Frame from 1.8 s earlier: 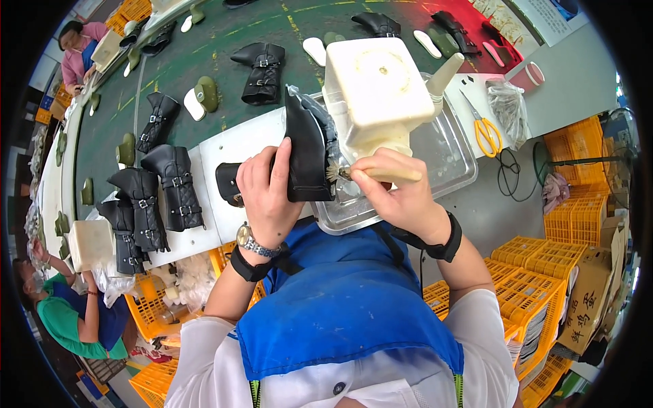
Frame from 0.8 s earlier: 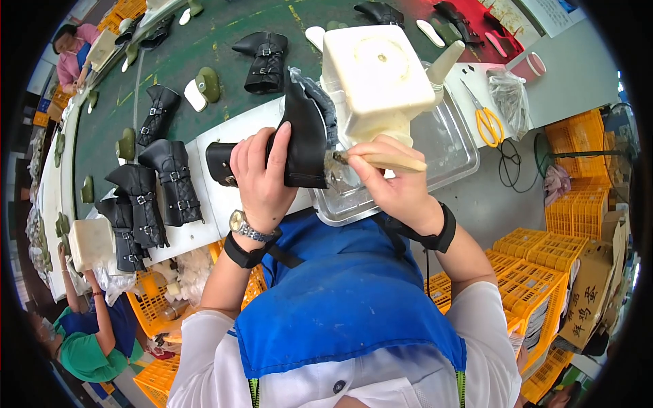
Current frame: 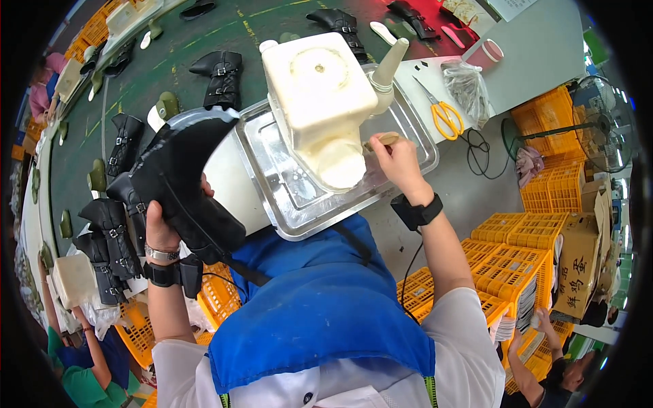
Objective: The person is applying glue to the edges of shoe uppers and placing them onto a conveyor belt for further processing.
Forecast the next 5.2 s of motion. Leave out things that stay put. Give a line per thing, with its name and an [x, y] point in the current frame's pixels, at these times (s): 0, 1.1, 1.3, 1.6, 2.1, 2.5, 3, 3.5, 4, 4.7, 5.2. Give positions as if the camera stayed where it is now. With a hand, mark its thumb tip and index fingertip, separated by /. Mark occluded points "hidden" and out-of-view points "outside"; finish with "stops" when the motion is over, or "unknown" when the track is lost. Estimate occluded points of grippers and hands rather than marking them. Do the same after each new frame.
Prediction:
wooden glue brush: [382, 142] [381, 112] [330, 125] [319, 147] [306, 139] [318, 143] [406, 124] [335, 157] [348, 133] [480, 123] [477, 127]
black buckled boot upper: [189, 184] [280, 212] [289, 219] [283, 215] [281, 208] [269, 202] [201, 133] [214, 131] [235, 134] [64, 170] [71, 203]
left hand: [150, 206]/[195, 171] [216, 184]/[272, 195] [243, 195]/[287, 203] [249, 199]/[285, 193] [245, 196]/[280, 194] [239, 196]/[270, 188] [197, 184]/[195, 123] [210, 166]/[190, 141] [223, 177]/[220, 137] [69, 191]/[54, 179] [70, 204]/[58, 186]
right hand: [374, 142]/[376, 141] [376, 102]/[366, 117] [306, 128]/[308, 135] [301, 160]/[322, 159] [285, 156]/[301, 154] [310, 151]/[321, 148] [411, 112]/[393, 118] [309, 161]/[304, 155] [317, 124]/[320, 116] [463, 109]/[458, 113] [454, 108]/[450, 124]

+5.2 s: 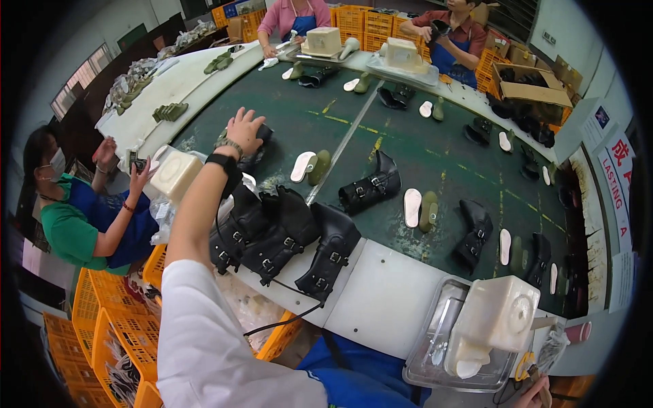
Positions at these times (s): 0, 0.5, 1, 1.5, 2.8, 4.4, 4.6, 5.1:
wooden glue brush: [542, 392] [523, 403] [521, 392] [516, 403] [537, 367] [527, 386] [528, 385] [529, 381]
black buckled boot upper: [255, 143] [274, 142] stops
black quilted boot upper: [330, 251] [330, 251] [332, 245] [375, 289] stops
black buckled boot upper: [283, 237] [283, 237] [283, 237] [290, 230] [334, 261] stops
black quilted boot upper: [237, 233] [237, 233] [237, 233] [237, 233] [290, 229] [290, 241] [302, 247] [310, 258]
left hand: [257, 146]/[262, 119] [311, 283]/[311, 259] [322, 281]/[319, 261] [295, 261]/[270, 230] [288, 262]/[282, 239] [307, 259]/[289, 234] [297, 255]/[284, 232] [315, 269]/[308, 242]
right hand: [543, 378]/[534, 382] [525, 399]/[531, 388] [521, 393]/[528, 380] [517, 401]/[519, 391] [535, 380]/[538, 372] [527, 384]/[533, 374] unknown

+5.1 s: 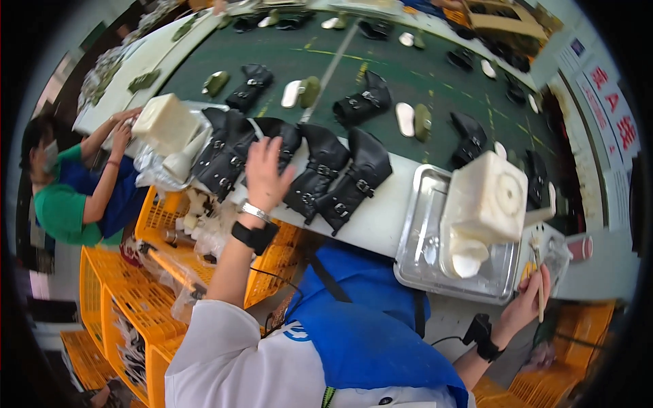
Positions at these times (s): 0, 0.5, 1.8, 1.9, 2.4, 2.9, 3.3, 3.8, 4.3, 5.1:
wooden glue brush: [540, 280] [527, 304] [505, 268] [503, 265] [535, 264] [527, 261] [511, 234] [510, 235] [520, 229] [497, 252]
black quilted boot upper: [357, 181] [374, 171] [381, 213] [422, 217] [456, 269] [453, 259] [459, 237] [455, 226] [453, 237] [452, 205]
left hand: [291, 171]/[280, 140] [374, 185]/[371, 141] [351, 179]/[390, 180] [384, 223]/[407, 214] [438, 289]/[450, 273] [424, 292]/[451, 252] [437, 258]/[474, 226] [437, 245]/[469, 221] [432, 271]/[458, 215] [432, 218]/[463, 199]
right hand: [537, 275]/[542, 265] [525, 296]/[528, 289] [477, 251]/[473, 258] [495, 265]/[488, 271] [531, 257]/[525, 253] [519, 252]/[516, 250] [503, 230]/[499, 232] [499, 230]/[494, 230] [510, 221]/[508, 220] [482, 246]/[479, 243]

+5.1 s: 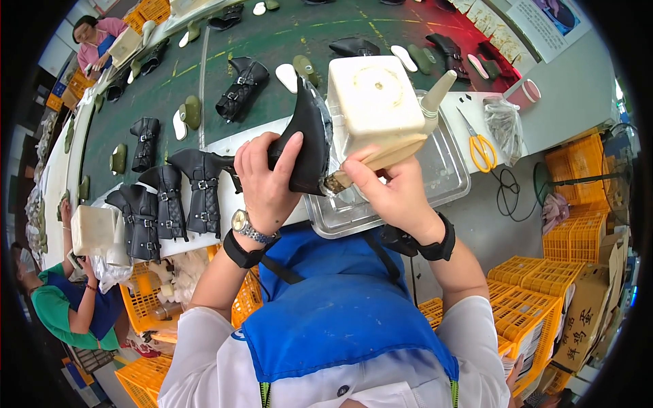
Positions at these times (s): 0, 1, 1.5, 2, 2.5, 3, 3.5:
wooden glue brush: [375, 161] [412, 166] [355, 204] [406, 175] [441, 144] [385, 156] [384, 140]
black quilted boot upper: [301, 145] [228, 137] [224, 132] [282, 193] [330, 215] [342, 218] [339, 210]
left hand: [299, 167]/[299, 133] [194, 136]/[220, 112] [196, 153]/[208, 122] [254, 181]/[274, 158] [320, 206]/[341, 186] [322, 221]/[341, 198] [317, 224]/[332, 187]
right hand: [347, 167]/[347, 166] [400, 164]/[393, 165] [356, 205]/[350, 192] [398, 175]/[400, 176] [436, 139]/[427, 141] [372, 163]/[380, 160] [371, 148]/[377, 151]

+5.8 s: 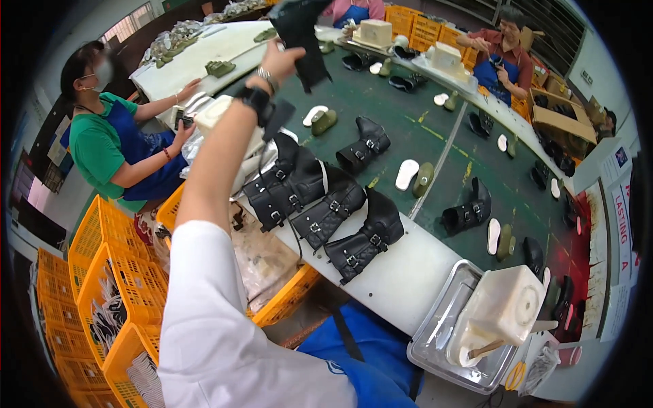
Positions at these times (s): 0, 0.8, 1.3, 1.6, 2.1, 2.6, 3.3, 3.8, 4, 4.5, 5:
black quilted boot upper: [302, 36] [286, 87] [270, 93] [270, 93] [270, 93] [270, 93] [269, 102] [268, 100] [266, 87] [292, 90] [292, 90]
left hand: [300, 56]/[287, 48] [281, 106]/[275, 94] [316, 105]/[324, 89] [397, 247]/[433, 230] [361, 305]/[379, 287] [287, 54]/[279, 55] [256, 105]/[253, 108] [253, 101]/[255, 104] [266, 90]/[261, 90] [289, 118]/[288, 117] [352, 57]/[350, 47]
right hand: outside outside [422, 404]/[424, 405] outside unknown

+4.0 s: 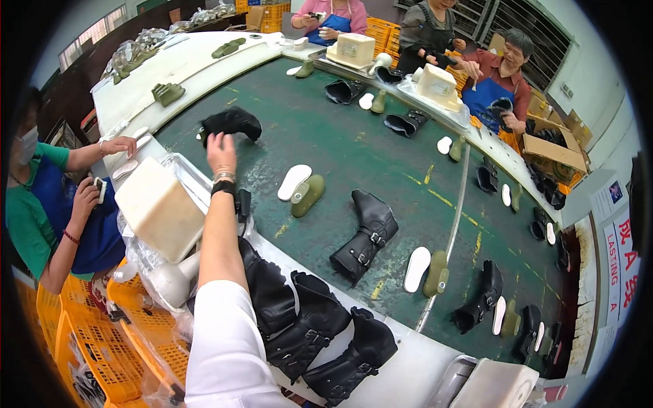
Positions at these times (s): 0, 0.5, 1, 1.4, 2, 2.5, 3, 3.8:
black quilted boot upper: [231, 124] [264, 128] [264, 128] [264, 128] [264, 128] [264, 128] hidden hidden
left hand: [228, 135]/[222, 133] [259, 175]/[258, 172] [390, 134]/[381, 103] outside outside outside outside unknown

